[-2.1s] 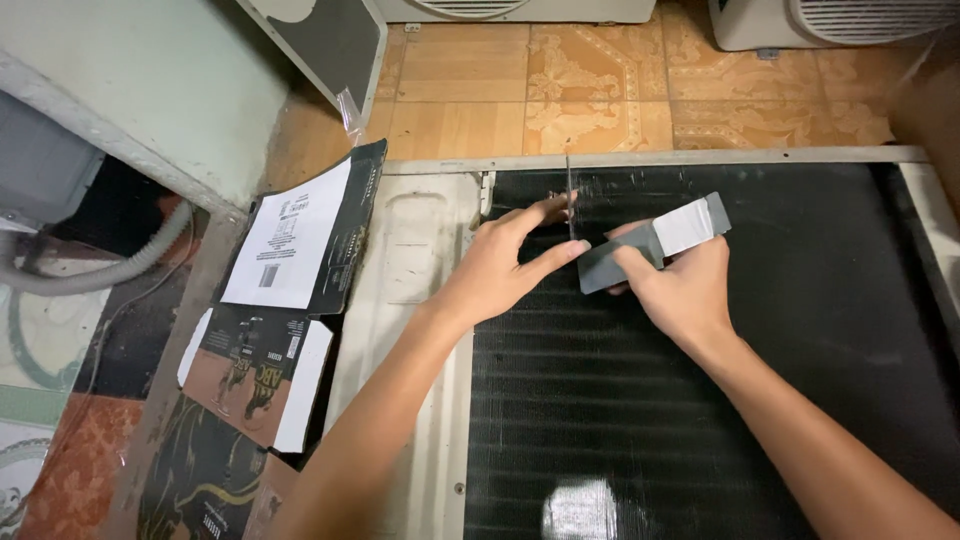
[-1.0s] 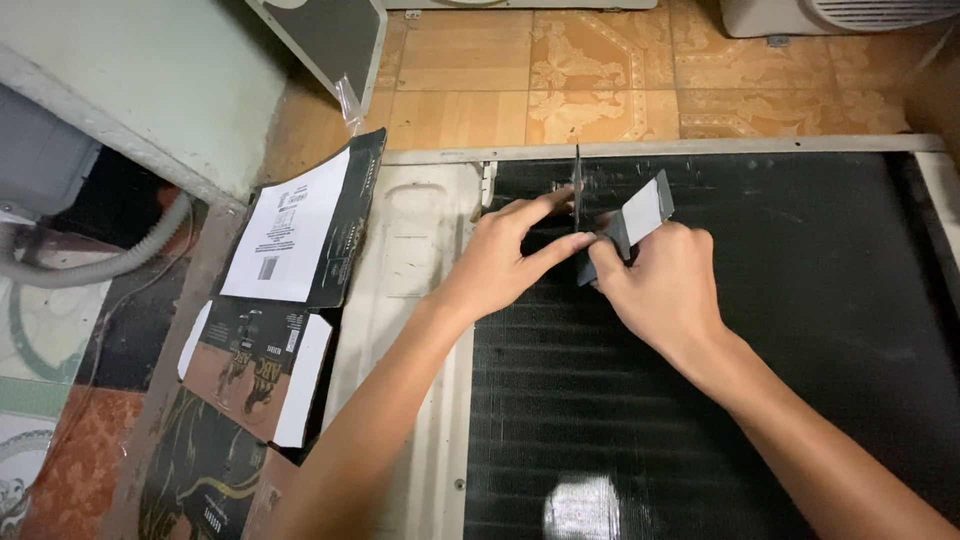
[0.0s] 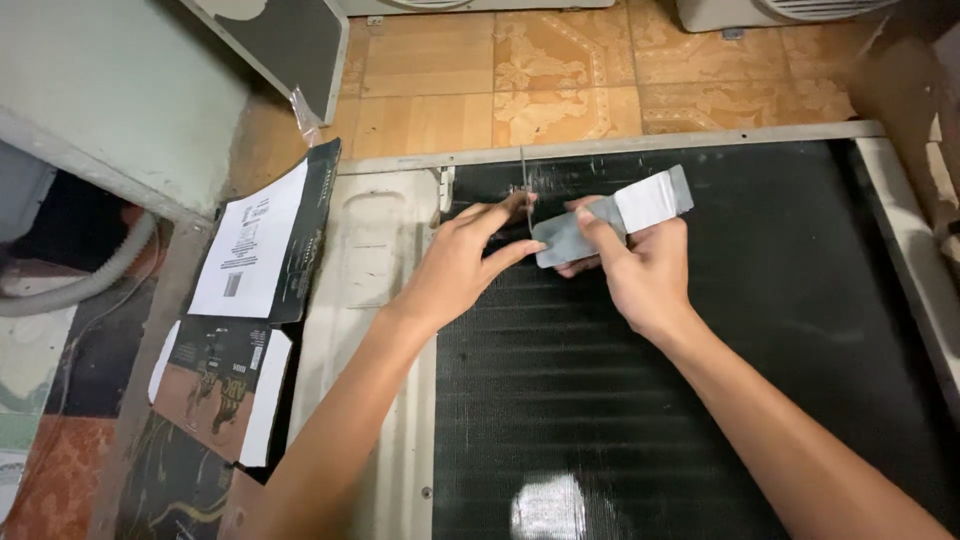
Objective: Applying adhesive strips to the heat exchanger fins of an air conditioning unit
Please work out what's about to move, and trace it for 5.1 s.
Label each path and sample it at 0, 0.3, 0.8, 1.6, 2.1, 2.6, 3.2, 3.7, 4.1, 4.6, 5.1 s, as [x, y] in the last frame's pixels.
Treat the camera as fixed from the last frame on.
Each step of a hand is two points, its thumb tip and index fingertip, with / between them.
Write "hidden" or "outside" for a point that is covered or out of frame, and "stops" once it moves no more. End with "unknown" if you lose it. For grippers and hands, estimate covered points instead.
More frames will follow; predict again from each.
gray strip with white patch: [614, 216] [634, 212] [603, 224] [585, 206] [623, 200] [639, 198] [607, 197] [603, 195] [596, 194] [625, 187] [631, 195]
left hand: [537, 249]/[531, 198] [536, 241]/[531, 198] [536, 242]/[528, 191] [535, 245]/[525, 193] [543, 249]/[534, 196] [541, 257]/[525, 168] [535, 250]/[524, 171] [537, 247]/[524, 174] [537, 247]/[524, 181] stops
right hand: [586, 216]/[571, 213] [608, 213]/[594, 214] [574, 230]/[566, 228] [559, 205]/[558, 244] [600, 195]/[589, 195] [613, 193]/[600, 191] [572, 216]/[568, 189] [569, 220]/[567, 195] [569, 215]/[559, 211] [599, 187]/[590, 175] [602, 196]/[602, 193]

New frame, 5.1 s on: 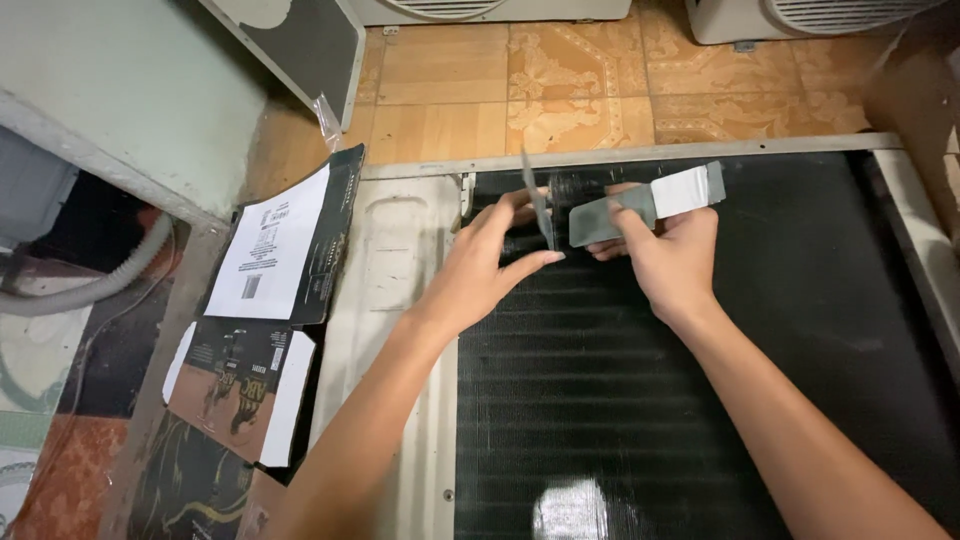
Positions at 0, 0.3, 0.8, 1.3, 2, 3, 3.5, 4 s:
plain gray strip: [537, 199] [539, 202] [547, 208] [552, 207] [559, 205] [546, 204] stops
gray strip with white patch: [648, 202] [641, 206] [622, 211] [612, 205] [659, 199] [633, 207] [614, 206] [614, 207]
right hand: [618, 203]/[618, 201] [608, 211]/[604, 203] [593, 221]/[586, 214] [588, 217]/[587, 222] [631, 201]/[620, 196] [595, 216]/[592, 202] [594, 220]/[585, 213] [589, 216]/[574, 215]

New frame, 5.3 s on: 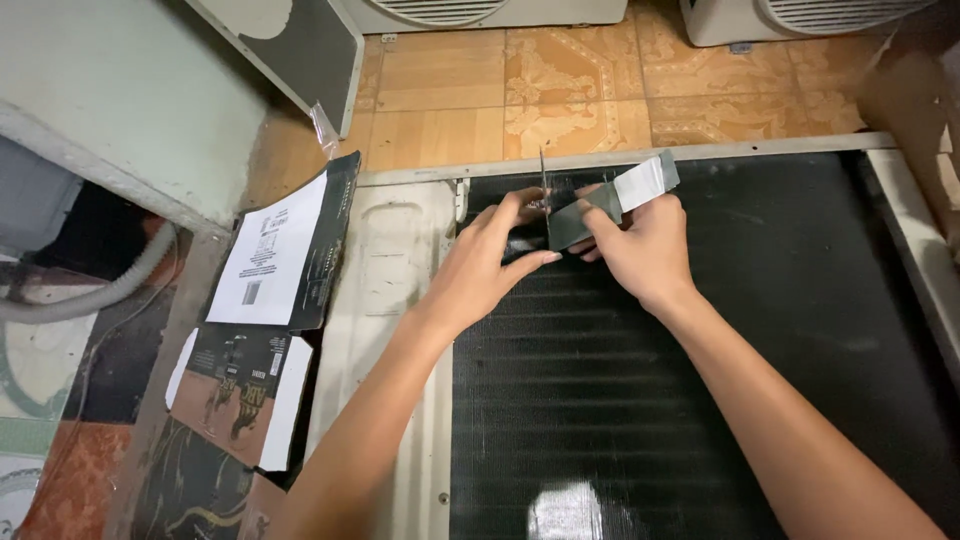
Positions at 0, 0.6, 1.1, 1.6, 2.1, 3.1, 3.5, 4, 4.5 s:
plain gray strip: [546, 198] [550, 196] [516, 201] [520, 211] [526, 215] [528, 207] stops
gray strip with white patch: [614, 199] [631, 195] [654, 199] [647, 201] [644, 201] [616, 205] [607, 206] stops
left hand: [553, 257]/[540, 187] [551, 257]/[543, 192] [540, 258]/[518, 191] [541, 267]/[520, 192] [543, 270]/[524, 196] [542, 262]/[519, 199] [542, 265]/[530, 194] [545, 263]/[527, 199] [546, 262]/[531, 188]
right hand: [587, 210]/[579, 201] [602, 195]/[594, 186] [628, 196]/[621, 186] [620, 199]/[613, 188] [615, 201]/[609, 191] [587, 212]/[581, 203] [582, 216]/[576, 203] [575, 214]/[574, 218] [579, 214]/[567, 214]

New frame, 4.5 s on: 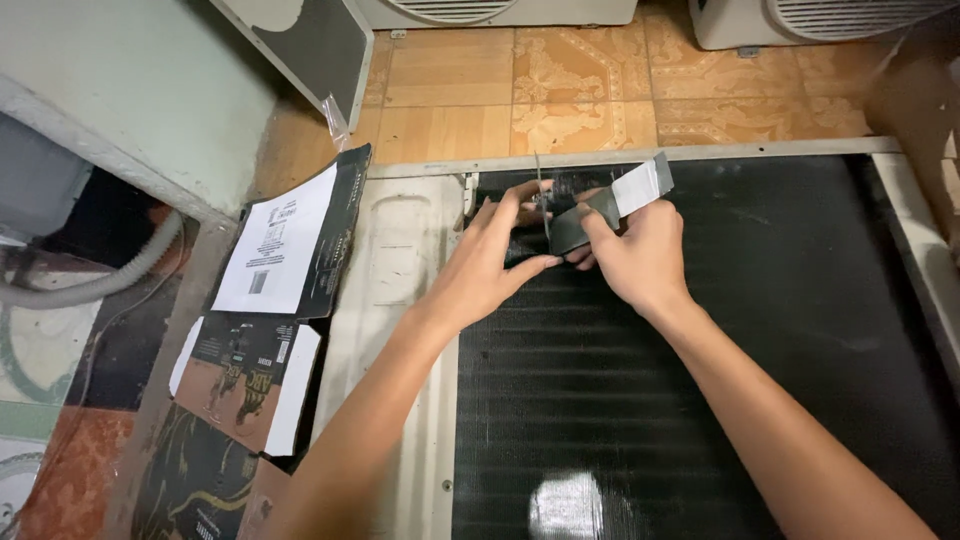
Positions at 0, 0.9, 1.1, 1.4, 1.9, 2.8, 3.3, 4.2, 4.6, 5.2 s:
plain gray strip: [543, 202] [548, 200] [545, 199] [543, 202] [545, 202] [535, 195] [522, 198] [526, 200] [526, 203] [538, 208]
gray strip with white patch: [610, 202] [625, 202] [618, 201] [613, 199] [604, 198] [618, 202] [663, 199] [644, 202] stops
right hand: [587, 212]/[576, 211] [599, 204]/[591, 203] [593, 207]/[580, 205] [592, 208]/[580, 208] [574, 208]/[590, 246] [592, 205]/[581, 199] [637, 192]/[626, 185] [619, 201]/[609, 192] stops

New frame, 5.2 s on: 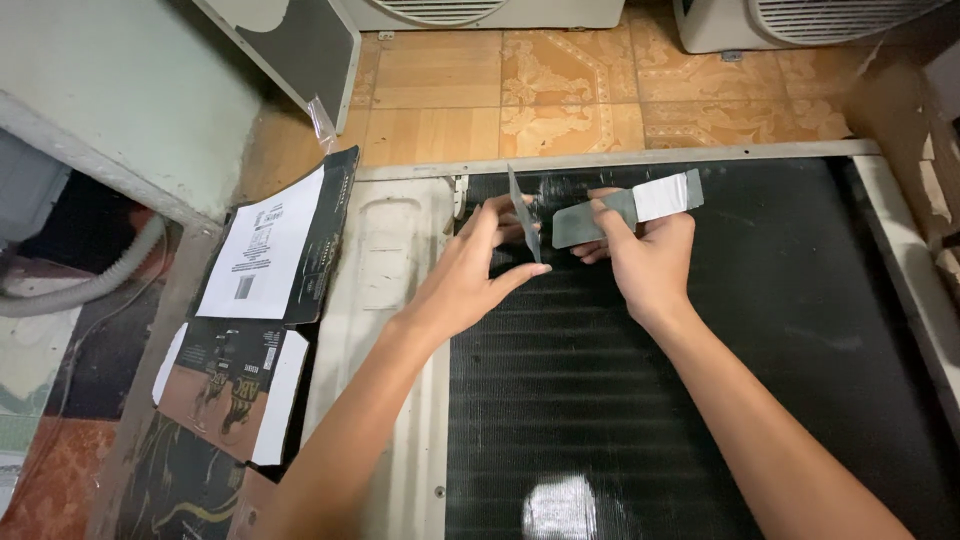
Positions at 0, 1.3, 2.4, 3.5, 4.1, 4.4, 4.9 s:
plain gray strip: [525, 213] [527, 203] [531, 208] [538, 206] [506, 191] [450, 198] [490, 221]
gray strip with white patch: [629, 207] [588, 205] [611, 208] [599, 208] [633, 204] [678, 198] [672, 201]
left hand: [543, 267]/[524, 200] [537, 259]/[522, 191] [539, 259]/[523, 190] [546, 261]/[535, 196] [540, 255]/[514, 183] [502, 232]/[464, 180] [525, 266]/[507, 208]
right hand: [603, 208]/[594, 199] [567, 216]/[571, 254] [585, 214]/[575, 207] [572, 213]/[564, 213] [602, 204]/[601, 192] [651, 185]/[649, 185] [641, 203]/[638, 184]

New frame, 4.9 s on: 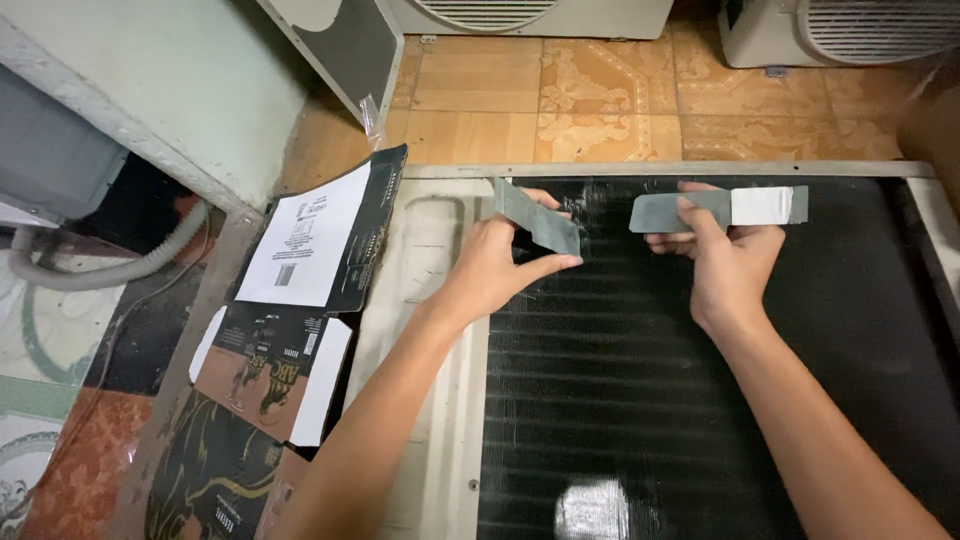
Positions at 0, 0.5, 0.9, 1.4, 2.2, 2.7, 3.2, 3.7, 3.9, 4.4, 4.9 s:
plain gray strip: [537, 219] [544, 223] [554, 219] [564, 215] [572, 209] [581, 215] [575, 212] [562, 214] [559, 217] [563, 215] [566, 212]
gray strip with white patch: [720, 208] [717, 211] [715, 211] [682, 214] [637, 214] [641, 218] [644, 219] [680, 215] [678, 214] [675, 216] [652, 217]
left hand: [569, 265]/[554, 208] [577, 276]/[563, 219] [583, 269]/[566, 218] [580, 266]/[572, 208] [580, 270]/[573, 200] [585, 269]/[577, 202] [584, 271]/[579, 209] [585, 272]/[573, 210] [586, 278]/[571, 215] [586, 276]/[566, 216] [587, 266]/[568, 208]
right hand: [688, 210]/[685, 190] [685, 204]/[682, 190] [684, 207]/[679, 196] [651, 219]/[649, 207] [610, 230]/[619, 254] [609, 225]/[600, 228] [615, 226]/[608, 217] [655, 210]/[645, 202] [652, 211]/[645, 201] [648, 211]/[643, 202] [620, 222]/[616, 214]

